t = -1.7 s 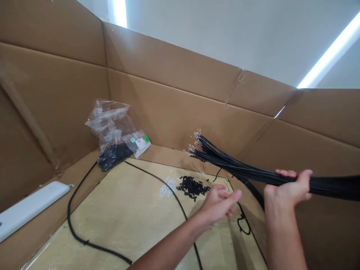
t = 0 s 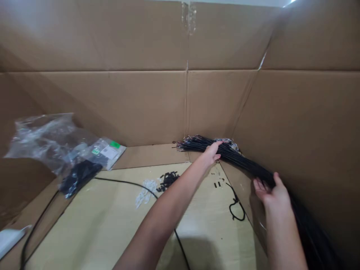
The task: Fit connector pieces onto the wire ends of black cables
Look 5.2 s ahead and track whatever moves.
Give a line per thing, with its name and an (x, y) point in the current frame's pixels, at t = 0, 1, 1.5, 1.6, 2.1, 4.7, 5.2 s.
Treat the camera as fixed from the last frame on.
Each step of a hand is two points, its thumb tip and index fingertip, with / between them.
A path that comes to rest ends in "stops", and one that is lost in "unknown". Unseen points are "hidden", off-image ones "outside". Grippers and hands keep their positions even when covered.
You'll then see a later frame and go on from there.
bundle of black cables: (270, 180) (263, 209) stops
black cable with bare wire ends: (149, 191) (181, 209) (172, 196) (170, 195) (168, 210) (227, 181) (250, 185)
black cable with white connector: (24, 251) (24, 251) (24, 251) (24, 251) (24, 251) (61, 267) outside
left hand: (222, 139)/(221, 142) (141, 182)/(139, 194) (160, 195)/(164, 186) (161, 198)/(165, 185) (154, 192)/(156, 186) (53, 236)/(42, 241) unknown
right hand: (273, 172)/(267, 174) (168, 212)/(178, 216) (167, 199)/(174, 199) (166, 204)/(173, 202) (165, 218)/(173, 219) (203, 144)/(189, 138) (226, 153)/(217, 144)

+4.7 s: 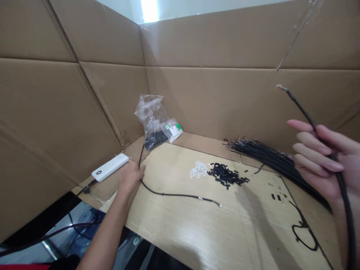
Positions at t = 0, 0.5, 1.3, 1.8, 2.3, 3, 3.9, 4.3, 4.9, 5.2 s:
black cable with bare wire ends: (339, 174) outside outside outside outside hidden (252, 219) (245, 215) (248, 217) (249, 218)
black cable with white connector: (145, 186) (146, 188) (149, 191) (143, 195) (131, 197) (135, 194) (136, 195) (134, 192) stops
right hand: (307, 133)/(292, 123) (353, 143)/(336, 134) outside unknown

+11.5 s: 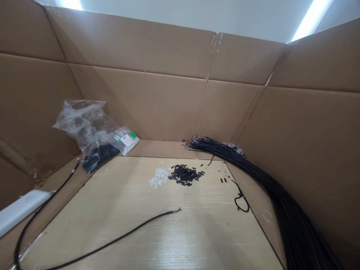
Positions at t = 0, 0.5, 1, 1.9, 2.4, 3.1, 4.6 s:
black cable with bare wire ends: hidden (210, 213) (195, 216) (205, 227) (205, 237) (205, 257) (201, 220)

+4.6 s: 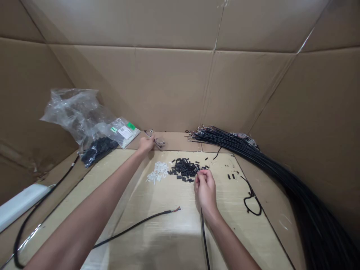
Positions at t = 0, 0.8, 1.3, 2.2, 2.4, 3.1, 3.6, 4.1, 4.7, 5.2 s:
black cable with bare wire ends: (203, 224) (189, 224) (184, 228) (182, 219) (188, 220) (186, 221) (186, 222) (187, 222) (188, 221) (190, 224)
right hand: (195, 171)/(200, 175) (172, 173)/(173, 181) (169, 181)/(165, 193) (171, 180)/(171, 189) (172, 176)/(173, 182) (174, 177)/(175, 187) (175, 181)/(177, 188) (170, 184)/(174, 178) (174, 178)/(177, 185) (173, 178)/(177, 184)

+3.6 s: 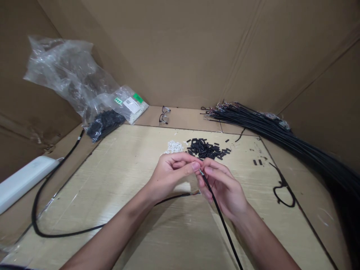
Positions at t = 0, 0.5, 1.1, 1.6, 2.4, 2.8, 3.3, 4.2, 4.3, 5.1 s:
black cable with bare wire ends: (222, 218) (219, 215) (221, 215) (223, 218) (225, 226) (224, 225) (224, 224) (230, 220) stops
left hand: (204, 165)/(203, 167) (199, 156)/(193, 159) (204, 164)/(197, 164) (202, 162)/(197, 164) (198, 162)/(196, 162) (198, 160)/(197, 164) (198, 162)/(198, 165) (191, 159)/(194, 161) (188, 160)/(188, 160) (193, 148)/(192, 160)
right hand: (203, 166)/(202, 173) (195, 168)/(198, 161) (201, 161)/(202, 170) (199, 161)/(201, 168) (198, 162)/(199, 168) (200, 161)/(201, 166) (205, 158)/(203, 162) (198, 159)/(200, 163) (199, 159)/(201, 163) (202, 156)/(202, 162)

